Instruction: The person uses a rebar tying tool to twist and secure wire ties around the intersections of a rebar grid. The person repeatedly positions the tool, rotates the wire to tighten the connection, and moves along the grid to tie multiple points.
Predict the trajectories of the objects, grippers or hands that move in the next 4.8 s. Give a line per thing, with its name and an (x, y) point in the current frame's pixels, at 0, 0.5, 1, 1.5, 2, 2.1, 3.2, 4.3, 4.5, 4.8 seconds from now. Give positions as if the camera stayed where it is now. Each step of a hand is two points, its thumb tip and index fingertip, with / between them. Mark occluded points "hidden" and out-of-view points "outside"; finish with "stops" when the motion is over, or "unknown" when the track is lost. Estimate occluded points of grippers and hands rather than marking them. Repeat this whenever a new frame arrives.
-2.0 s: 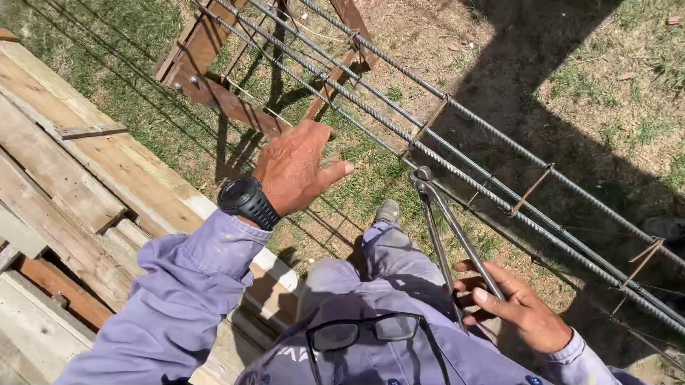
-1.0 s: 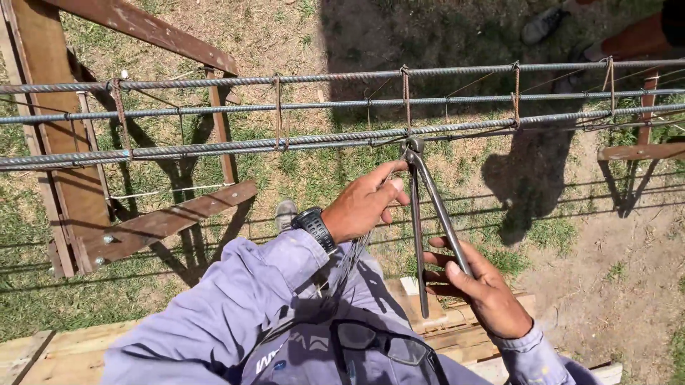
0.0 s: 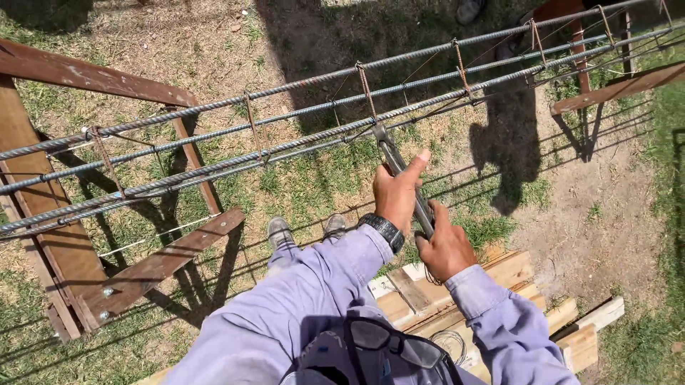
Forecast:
steel tying pincers: (405, 180) (403, 203) (380, 177) (390, 205) (396, 195) (396, 197) (405, 191) (410, 222) (412, 222) (454, 175)
bundle of thin tie wires: (426, 251) (411, 237) (405, 240) (400, 243) (408, 236) (411, 239) (424, 235) (434, 262) (428, 259) (398, 269)
left hand: (427, 148)/(408, 166) (413, 144)/(409, 173) (414, 175)/(383, 171) (401, 183)/(396, 204) (420, 186)/(407, 191) (428, 190)/(396, 189) (437, 192)/(423, 203) (439, 237)/(428, 246) (424, 248)/(407, 252) (424, 244)/(421, 226)
right hand: (418, 239)/(429, 203) (418, 260)/(395, 245) (371, 223)/(381, 219) (380, 264)/(386, 251) (389, 248)/(398, 255) (394, 252)/(400, 257) (415, 246)/(435, 237) (441, 251)/(433, 259) (436, 260)/(438, 243) (458, 233)/(457, 242)

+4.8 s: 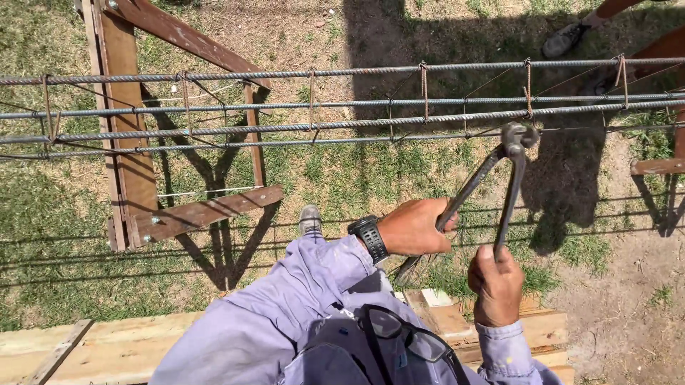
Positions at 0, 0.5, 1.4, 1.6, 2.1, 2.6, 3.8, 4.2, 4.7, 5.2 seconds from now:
steel tying pincers: (492, 187) (604, 163) (393, 208) (390, 187) (386, 168) (430, 165) (450, 164) (361, 171) (354, 153) (353, 158)
bundle of thin tie wires: (412, 265) (321, 279) (312, 275) (310, 274) (295, 245) (330, 212) (275, 288) (265, 269) hidden hidden
left hand: (444, 247)/(446, 229) (344, 238)/(356, 228) (342, 229)/(342, 243) (337, 222)/(347, 233) (318, 231)/(327, 200) (315, 226)/(330, 197) (312, 244)/(294, 254) (297, 200)/(306, 194) (291, 154)/(295, 135) (311, 138)/(317, 158)
right hand: (483, 248)/(480, 258) (664, 191)/(654, 177) (372, 181)/(370, 186) (365, 174)/(364, 175) (369, 145)/(369, 149) (423, 134)/(425, 138) (442, 134)/(444, 142) (325, 151)/(327, 140) (319, 116)/(335, 127) (327, 115)/(334, 116)

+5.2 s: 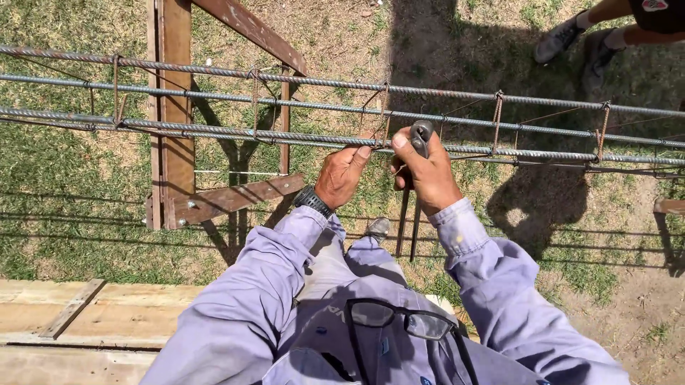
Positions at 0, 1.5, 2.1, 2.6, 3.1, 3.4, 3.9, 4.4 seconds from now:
steel tying pincers: (413, 182) (427, 178) (429, 129) (410, 182) (398, 171) (428, 158) (415, 163) (406, 159)
left hand: (364, 149)/(365, 168) (369, 147)/(377, 149) (378, 155)/(374, 151) (380, 147)/(370, 151) (381, 165)/(371, 158) (385, 150)/(368, 151) stops
right hand: (395, 135)/(398, 135) (410, 182)/(419, 173) (401, 108)/(402, 115) (380, 182)/(383, 174) (402, 180)/(398, 164) (411, 165)/(423, 144) (392, 147)/(389, 144) (393, 127)/(389, 131)

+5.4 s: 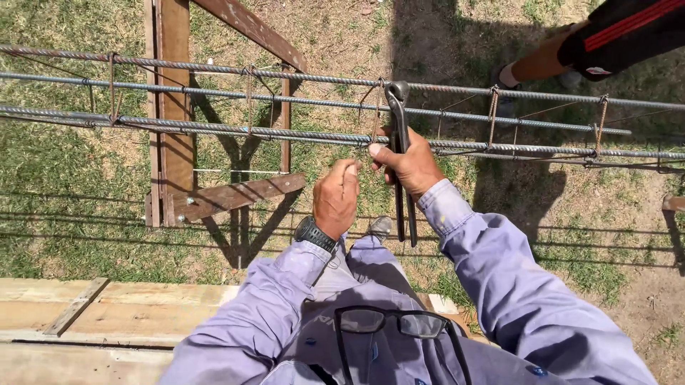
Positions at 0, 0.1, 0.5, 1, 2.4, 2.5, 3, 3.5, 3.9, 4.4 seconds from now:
steel tying pincers: (401, 158) (401, 156) (397, 150) (385, 136) (456, 125) (424, 120) (395, 111) (416, 108) (459, 173) (395, 229)
bundle of thin tie wires: hidden hidden (353, 284) hidden (344, 285) (341, 282) (342, 286) (341, 287) (344, 290) (335, 287)
left hand: (349, 170)/(356, 163) (355, 173)/(362, 165) (378, 168)/(378, 168) (377, 166)/(371, 160) (367, 161)/(382, 148) stops
right hand: (367, 150)/(377, 134) (370, 150)/(379, 136) (366, 140)/(377, 131) (364, 133)/(368, 131) (448, 125)/(449, 117) (415, 120)/(416, 116) (389, 114)/(389, 120) (407, 109)/(402, 115) (436, 215)/(426, 212) (399, 265)/(392, 235)

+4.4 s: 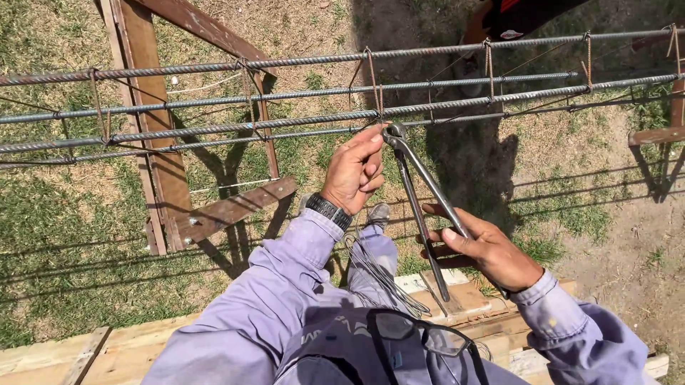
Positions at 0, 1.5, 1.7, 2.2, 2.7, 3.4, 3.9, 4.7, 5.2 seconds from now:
steel tying pincers: (426, 201) (411, 193) (405, 190) (394, 167) (403, 193) (394, 186) (397, 186) (390, 199) (374, 222)
bundle of thin tie wires: (375, 273) (428, 248) (422, 243) (420, 247) (419, 250) (415, 240) (406, 249) (397, 258) (383, 260)
left hand: (380, 139)/(388, 126) (385, 141)/(379, 139) (379, 143)/(385, 143) (420, 140)/(406, 157) (406, 146)/(410, 170) (428, 173)/(415, 179) (421, 170)/(412, 192) (410, 192)/(392, 198) (400, 226)/(392, 224)
right hand: (440, 234)/(422, 209) (402, 258)/(410, 216) (394, 240)/(408, 234) (390, 219)/(408, 207) (405, 248)/(400, 240) (398, 254)/(416, 228) (393, 255)/(396, 257) (389, 264)/(400, 259) (395, 264)/(406, 261)

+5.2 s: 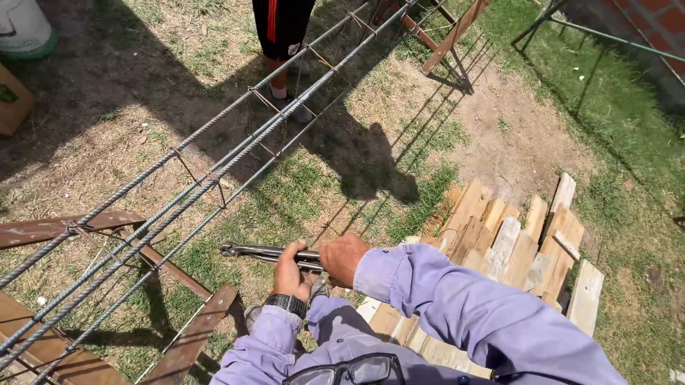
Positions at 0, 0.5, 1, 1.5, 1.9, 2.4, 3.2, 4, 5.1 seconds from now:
steel tying pincers: (287, 257) (313, 166) (331, 172) (225, 224) (89, 212) (105, 233) (207, 247) (162, 284) (199, 256)
bundle of thin tie wires: (317, 276) (327, 312) outside (205, 338) (193, 327) (187, 327) hidden hidden (177, 303)
left hand: (307, 242)/(303, 246) (318, 246)/(318, 245) (174, 317)/(197, 333) (144, 289)/(138, 270) (141, 259)/(142, 254) (143, 261)/(152, 269) (141, 256)/(152, 274) (144, 263)/(159, 255) (150, 278)/(138, 265)
right hand: (325, 270)/(331, 261) (353, 224)/(366, 242) (340, 134)/(340, 155) (180, 214)/(190, 217) (64, 225)/(83, 217) (123, 246)/(137, 246) (163, 254)/(158, 230) (117, 258)/(115, 256) (143, 259)/(141, 246)

